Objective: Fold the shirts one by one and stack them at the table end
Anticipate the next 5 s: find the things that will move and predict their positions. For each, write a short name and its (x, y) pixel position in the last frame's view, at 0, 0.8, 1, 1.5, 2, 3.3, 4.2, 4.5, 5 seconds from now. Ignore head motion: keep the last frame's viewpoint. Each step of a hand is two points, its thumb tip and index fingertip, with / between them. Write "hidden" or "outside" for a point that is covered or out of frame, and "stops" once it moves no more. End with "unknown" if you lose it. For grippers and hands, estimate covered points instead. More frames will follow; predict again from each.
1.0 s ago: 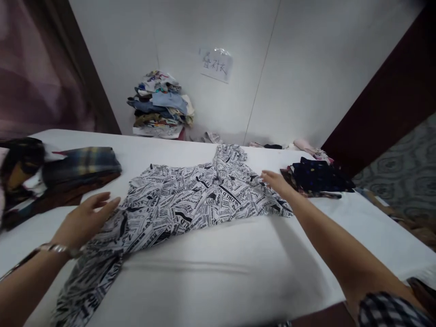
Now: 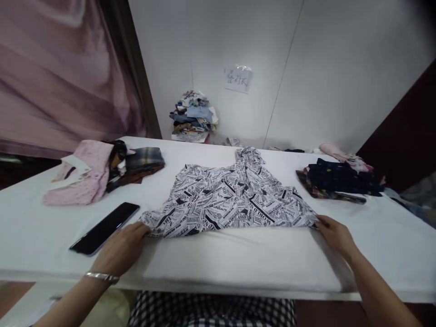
black and white newspaper-print shirt: (228, 202) (237, 198) (239, 200) (243, 196) (235, 190) (228, 198) stops
left hand: (140, 237)/(149, 235) (219, 185)/(220, 177) (246, 172)/(254, 168) (254, 158)/(255, 160) (248, 164)/(247, 156) (180, 206)/(185, 209) (172, 218)/(185, 213) (168, 222)/(183, 215) (172, 231)/(184, 219)
right hand: (317, 222)/(314, 218) (270, 209)/(267, 196) (265, 211)/(262, 200) (265, 212)/(261, 199) (265, 211)/(264, 196) (267, 211)/(271, 213) (296, 216)/(286, 214) (298, 224)/(289, 221) (289, 226)/(283, 217)

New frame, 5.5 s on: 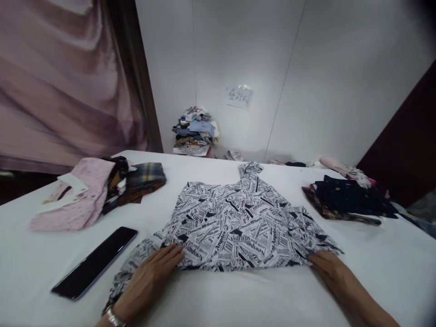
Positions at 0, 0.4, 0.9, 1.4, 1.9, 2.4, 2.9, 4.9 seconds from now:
black and white newspaper-print shirt: (235, 229) (234, 228) (234, 227) (227, 229) (223, 225) (229, 229) (235, 228) (233, 231)
left hand: (165, 269)/(186, 255) (201, 230)/(204, 214) (203, 187)/(198, 183) (201, 189)/(197, 183) (200, 191)/(196, 184) (202, 189)/(196, 182) (194, 185)/(196, 185) (194, 212)/(197, 216)
right hand: (314, 261)/(307, 259) (274, 251)/(267, 230) (268, 256)/(261, 234) (255, 174)/(254, 176) (248, 170)/(249, 170) (260, 176)/(261, 182) (282, 157)/(285, 159) (261, 200)/(257, 199)

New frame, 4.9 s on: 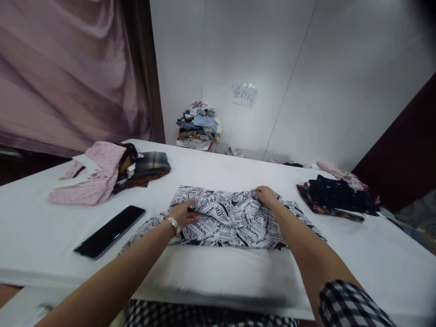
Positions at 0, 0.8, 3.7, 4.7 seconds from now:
left hand: (197, 197)/(199, 202) (184, 194)/(182, 194) (183, 192)/(184, 192) unknown
right hand: (257, 193)/(254, 192) (261, 187)/(258, 188) (257, 208)/(255, 199) (244, 220)/(242, 209)

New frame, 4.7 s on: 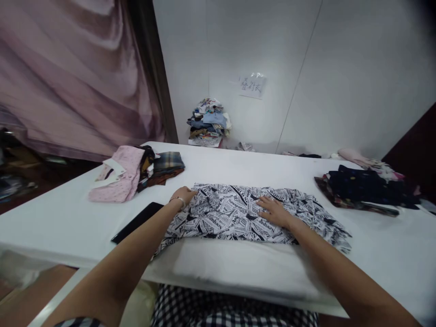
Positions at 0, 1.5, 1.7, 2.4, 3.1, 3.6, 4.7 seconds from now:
black and white newspaper-print shirt: (242, 214) (284, 217) (278, 215) (259, 212) (250, 213) (270, 219) (268, 214)
right hand: (258, 214)/(255, 203) (272, 215)/(268, 204) (275, 211)/(271, 201) (261, 228)/(253, 220) (242, 241)/(236, 224) unknown

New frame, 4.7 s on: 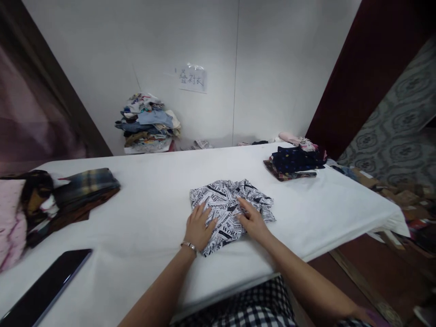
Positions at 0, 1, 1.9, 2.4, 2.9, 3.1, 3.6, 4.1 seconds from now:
black and white newspaper-print shirt: (228, 211) (228, 212) (209, 226) (211, 225) (204, 227) (204, 225) (213, 229) (217, 229)
left hand: (215, 219)/(212, 209) (223, 190)/(222, 182) (184, 255)/(180, 253) (190, 221)/(184, 222) unknown
right hand: (239, 216)/(238, 200) (237, 215)/(239, 218) (243, 237)/(236, 235) (239, 213)/(243, 199) (239, 223)/(230, 213) (240, 223)/(235, 213) (216, 226)/(216, 209) (222, 219)/(220, 208)

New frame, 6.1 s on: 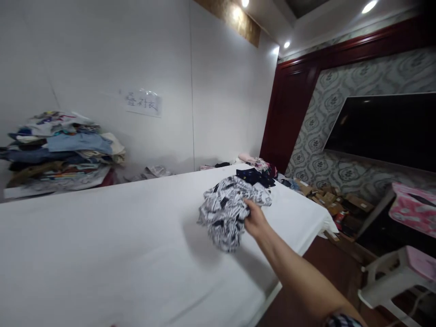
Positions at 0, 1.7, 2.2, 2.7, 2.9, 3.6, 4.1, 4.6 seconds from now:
black and white newspaper-print shirt: (230, 209) hidden (235, 198) stops

